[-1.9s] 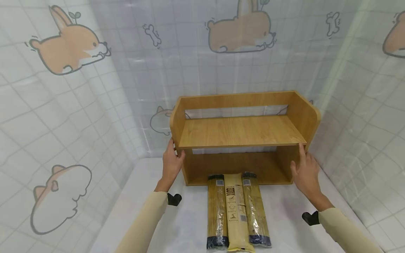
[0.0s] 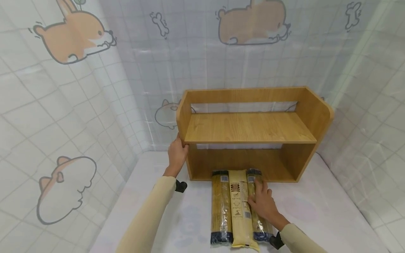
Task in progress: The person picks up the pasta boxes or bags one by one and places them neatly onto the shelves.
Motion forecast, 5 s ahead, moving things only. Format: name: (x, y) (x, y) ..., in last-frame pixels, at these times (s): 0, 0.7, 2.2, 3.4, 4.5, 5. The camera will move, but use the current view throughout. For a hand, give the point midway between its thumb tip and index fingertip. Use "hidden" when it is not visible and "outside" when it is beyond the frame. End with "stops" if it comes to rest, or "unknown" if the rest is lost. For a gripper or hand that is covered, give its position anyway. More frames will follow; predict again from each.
clear spaghetti bag with dark blue ends: (259, 206) (261, 207) (262, 176) (292, 125) (298, 120) (299, 123)
right hand: (248, 190) (249, 188) (248, 179) (283, 120) (286, 112) (290, 109)

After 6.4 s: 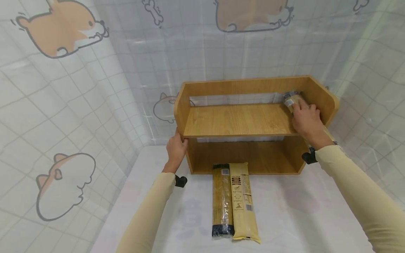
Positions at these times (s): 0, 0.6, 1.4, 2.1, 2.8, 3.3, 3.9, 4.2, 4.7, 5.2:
right hand: (292, 110) (287, 115) (271, 115) (261, 131) (248, 157) (236, 174) (231, 181) stops

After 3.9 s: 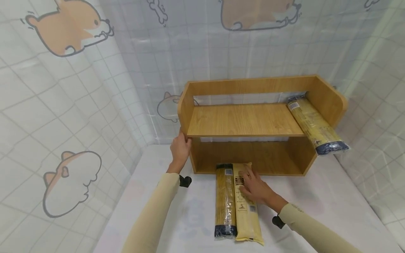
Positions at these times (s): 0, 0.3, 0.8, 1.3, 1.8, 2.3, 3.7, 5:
pale yellow pasta bag: (246, 202) (246, 201) (246, 201) (247, 202) (249, 201) (250, 201) (248, 180) (260, 143)
right hand: (235, 181) (233, 182) (232, 182) (233, 182) (235, 180) (236, 179) (233, 174) (248, 141)

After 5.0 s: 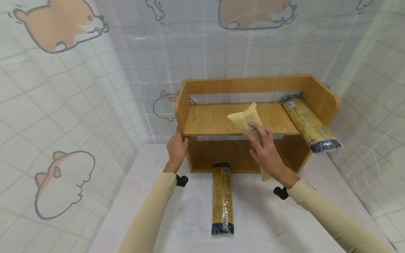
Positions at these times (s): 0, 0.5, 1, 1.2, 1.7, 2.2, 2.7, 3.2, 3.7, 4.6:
pale yellow pasta bag: (258, 142) (269, 130) (277, 121) (283, 117) (287, 117) (288, 118) (288, 121) (286, 123) stops
right hand: (245, 140) (258, 125) (267, 113) (272, 109) (275, 105) (275, 102) (274, 102) (271, 105) (270, 105) (265, 110)

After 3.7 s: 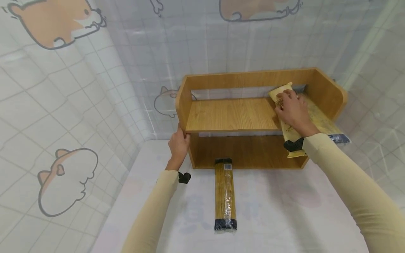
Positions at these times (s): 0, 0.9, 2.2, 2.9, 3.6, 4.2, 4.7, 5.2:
right hand: (274, 100) (269, 105) (236, 120) (225, 142) (219, 166) (215, 170) (214, 174) (210, 178)

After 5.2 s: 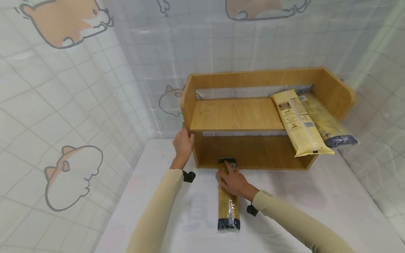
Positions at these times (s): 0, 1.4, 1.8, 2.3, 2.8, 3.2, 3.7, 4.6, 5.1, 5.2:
clear spaghetti bag with dark blue ends: (228, 194) (230, 194) (233, 195) (236, 194) (233, 184) (230, 177) (232, 165) (248, 133) (261, 121) (265, 118)
right hand: (213, 178) (215, 182) (217, 183) (219, 181) (218, 175) (215, 173) (217, 162) (235, 126) (249, 112) (253, 107)

